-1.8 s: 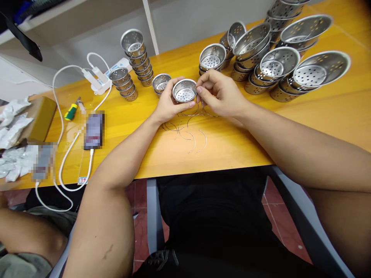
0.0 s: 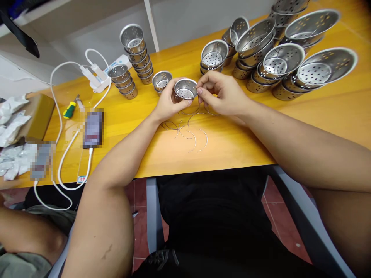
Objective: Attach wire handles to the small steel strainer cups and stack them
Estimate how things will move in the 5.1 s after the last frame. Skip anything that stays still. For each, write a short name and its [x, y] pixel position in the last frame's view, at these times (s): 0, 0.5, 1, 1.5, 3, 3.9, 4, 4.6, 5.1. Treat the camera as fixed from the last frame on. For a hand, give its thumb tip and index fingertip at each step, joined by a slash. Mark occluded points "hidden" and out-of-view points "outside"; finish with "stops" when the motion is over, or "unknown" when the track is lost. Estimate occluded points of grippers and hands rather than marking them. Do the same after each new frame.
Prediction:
thin curved wire handle: [201, 98] [201, 98] [200, 98] [201, 98] [200, 99] [199, 99] [201, 93] stops

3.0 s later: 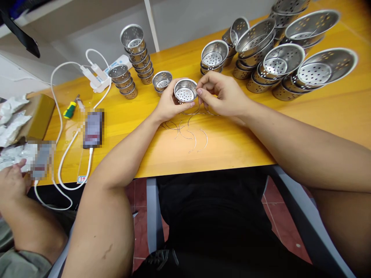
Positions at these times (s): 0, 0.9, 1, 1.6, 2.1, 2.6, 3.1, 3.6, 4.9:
small perforated steel strainer cup: [185, 92] [186, 91] [187, 92] [186, 90] [188, 91] [191, 96] [192, 98] [191, 97] [188, 93]
thin curved wire handle: [200, 99] [200, 99] [201, 93] [200, 90] [200, 90] [201, 90] [199, 90] [197, 89] [192, 95]
left hand: [190, 109]/[188, 82] [190, 107]/[187, 82] [191, 107]/[188, 83] [186, 106]/[187, 81] [187, 108]/[188, 82] [190, 113]/[192, 86] [195, 115]/[193, 85] [197, 113]/[194, 86] [195, 108]/[191, 80]
right hand: [192, 97]/[196, 93] [195, 92]/[197, 91] [194, 91]/[199, 89] [194, 90]/[198, 88] [192, 91]/[199, 89] [188, 90]/[201, 91] [187, 91]/[201, 91] [188, 90]/[197, 89] [186, 104]/[195, 93]

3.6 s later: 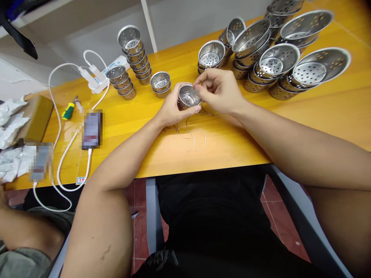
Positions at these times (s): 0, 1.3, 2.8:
small perforated steel strainer cup: [189, 97] [185, 93] [206, 86]
left hand: [194, 113]/[192, 86] [193, 108]/[188, 80] [181, 95]/[180, 72]
right hand: [185, 91]/[194, 90] [183, 104]/[193, 93] [200, 93]/[204, 95]

